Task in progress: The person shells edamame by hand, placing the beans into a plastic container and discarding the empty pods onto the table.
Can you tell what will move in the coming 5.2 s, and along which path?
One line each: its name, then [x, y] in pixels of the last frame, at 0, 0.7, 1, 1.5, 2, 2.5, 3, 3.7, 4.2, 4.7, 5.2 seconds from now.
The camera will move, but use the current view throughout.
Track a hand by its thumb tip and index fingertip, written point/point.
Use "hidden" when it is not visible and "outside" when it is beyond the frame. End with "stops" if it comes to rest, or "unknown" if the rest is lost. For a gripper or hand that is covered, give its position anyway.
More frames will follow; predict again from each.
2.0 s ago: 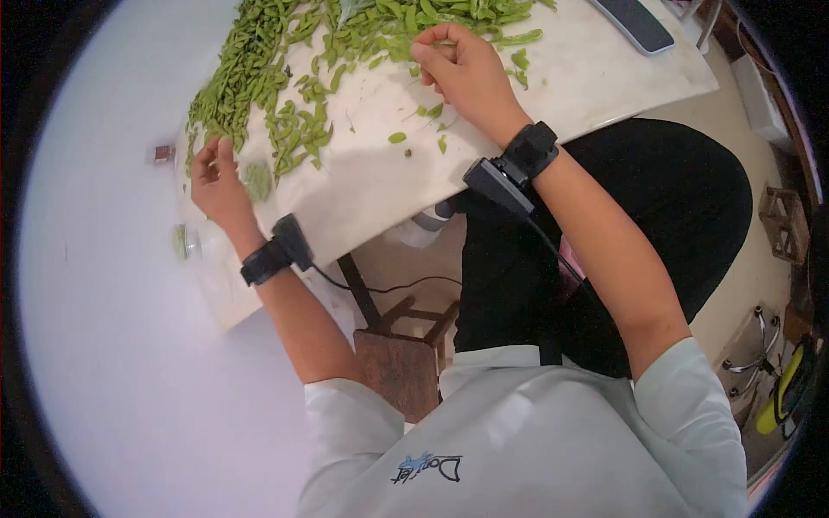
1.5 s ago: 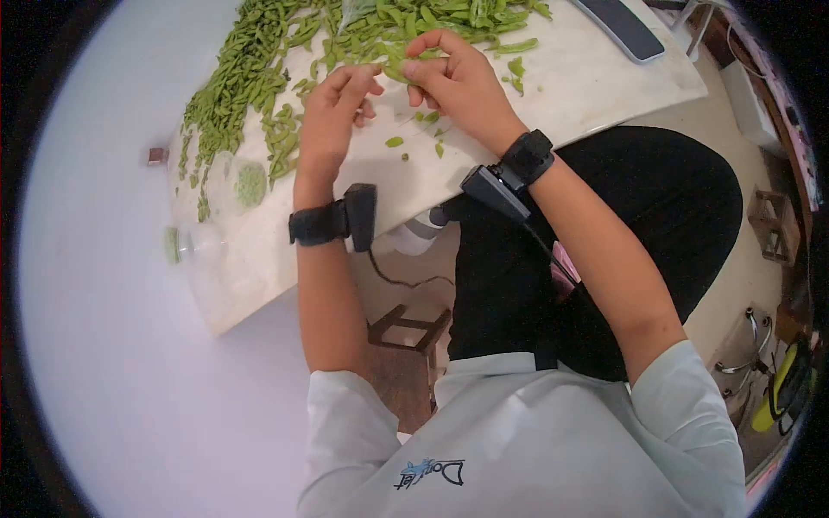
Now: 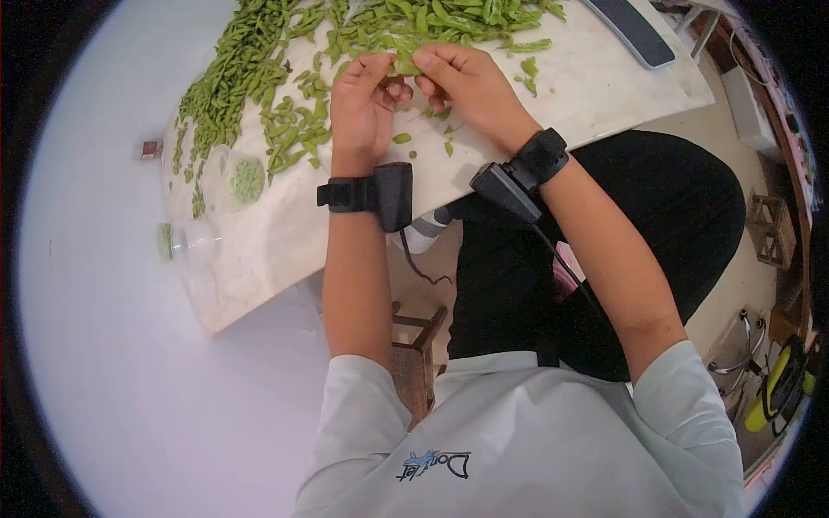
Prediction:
green edamame pod: [403, 61] [398, 58] [397, 62] [407, 60] [415, 51] [428, 38] [412, 50] hidden hidden hidden hidden
green edamame pod: hidden hidden hidden hidden hidden hidden hidden [385, 77] [385, 77] [383, 62] [417, 50]
left hand: [378, 58]/[391, 61] [372, 53]/[381, 61] [375, 54]/[386, 62] [379, 54]/[393, 58] [372, 52]/[384, 57] [370, 51]/[376, 61] [402, 59]/[396, 44] [276, 87]/[275, 90] [276, 119]/[271, 104] [396, 68]/[389, 56] [406, 50]/[404, 40]
right hand: [415, 59]/[411, 78] [409, 71]/[409, 55] [406, 78]/[409, 64] [422, 57]/[422, 57] [440, 42]/[439, 49] [441, 43]/[431, 44] [425, 57]/[428, 68] [456, 36]/[455, 39] [445, 40]/[443, 50] [443, 45]/[438, 52] [418, 65]/[424, 59]

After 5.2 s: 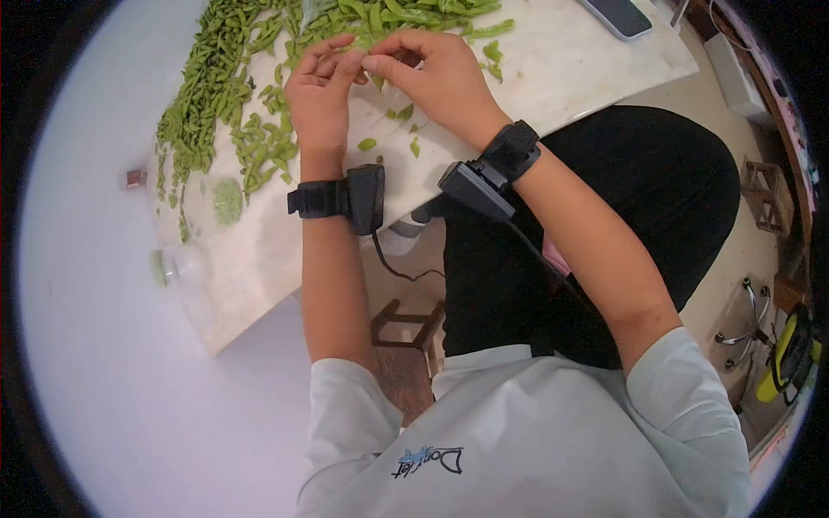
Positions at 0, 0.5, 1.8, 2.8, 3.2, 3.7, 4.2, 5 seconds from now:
left hand: [358, 53]/[355, 43] [354, 62]/[363, 57] [339, 61]/[351, 44] [368, 71]/[372, 56] [364, 71]/[366, 54] [361, 68]/[368, 70] [166, 204]/[158, 199] [254, 132]/[256, 117]
right hand: [369, 68]/[376, 60] [378, 68]/[380, 63] [378, 65]/[377, 57] [376, 69]/[386, 59] [372, 66]/[384, 57] [386, 61]/[387, 56] [419, 44]/[395, 45] [408, 61]/[386, 66]

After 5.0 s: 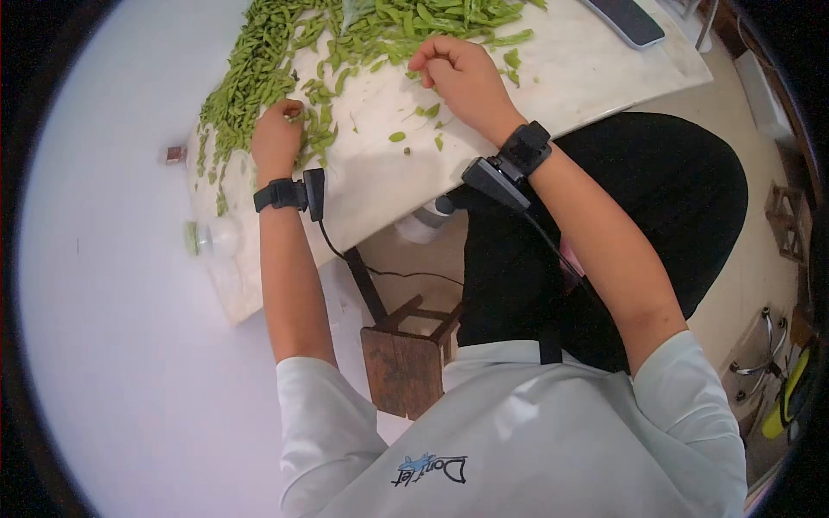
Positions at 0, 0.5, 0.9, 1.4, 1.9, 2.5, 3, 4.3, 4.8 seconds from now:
green edamame pod: [297, 117] [311, 76] [384, 54] [379, 64] [378, 67] [377, 67] [357, 48] [343, 53] [363, 53]
left hand: [295, 120]/[298, 106] [314, 81]/[320, 69] [383, 55]/[391, 43] [375, 68]/[377, 55] [369, 69]/[374, 59] [372, 70]/[379, 61] [360, 49]/[367, 44] [338, 55]/[353, 41] [368, 54]/[371, 40]
right hand: [432, 65]/[414, 69] [421, 64]/[408, 70] [400, 66]/[407, 81] [399, 67]/[416, 85] [399, 79]/[417, 86] [400, 79]/[417, 91] [383, 52]/[406, 66] outside/[426, 12] [386, 34]/[394, 56]

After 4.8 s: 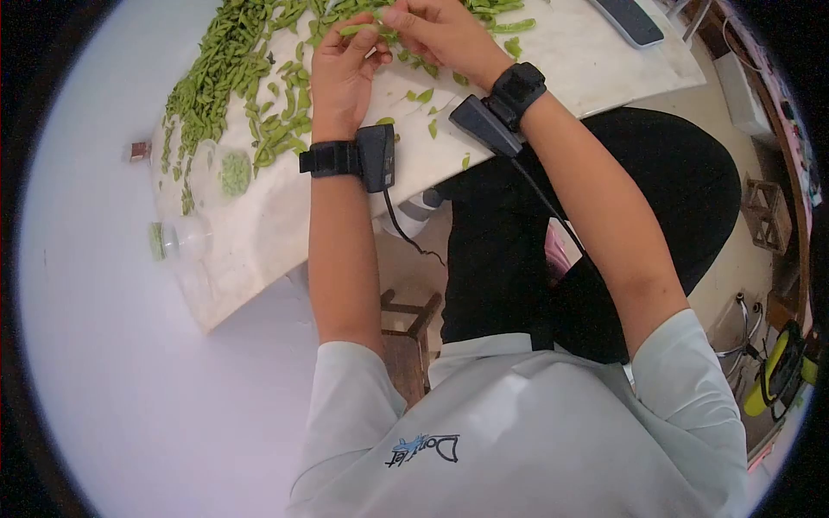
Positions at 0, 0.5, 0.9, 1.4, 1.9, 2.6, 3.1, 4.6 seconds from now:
green edamame pod: [359, 28] [364, 25] [370, 28] [366, 22] [379, 26] [378, 31] [377, 28] [366, 28]
left hand: [364, 31]/[367, 16] [359, 30]/[365, 18] [351, 32]/[361, 25] [355, 28]/[361, 21] [366, 29]/[365, 31] [357, 28]/[362, 34] [354, 24]/[371, 31] [340, 24]/[360, 32]
right hand: [389, 8]/[394, 33] [383, 19]/[395, 53] [374, 37]/[394, 63] [378, 31]/[392, 55] [390, 35]/[405, 50] [385, 42]/[397, 56] [380, 36]/[394, 56] [385, 29]/[380, 43]

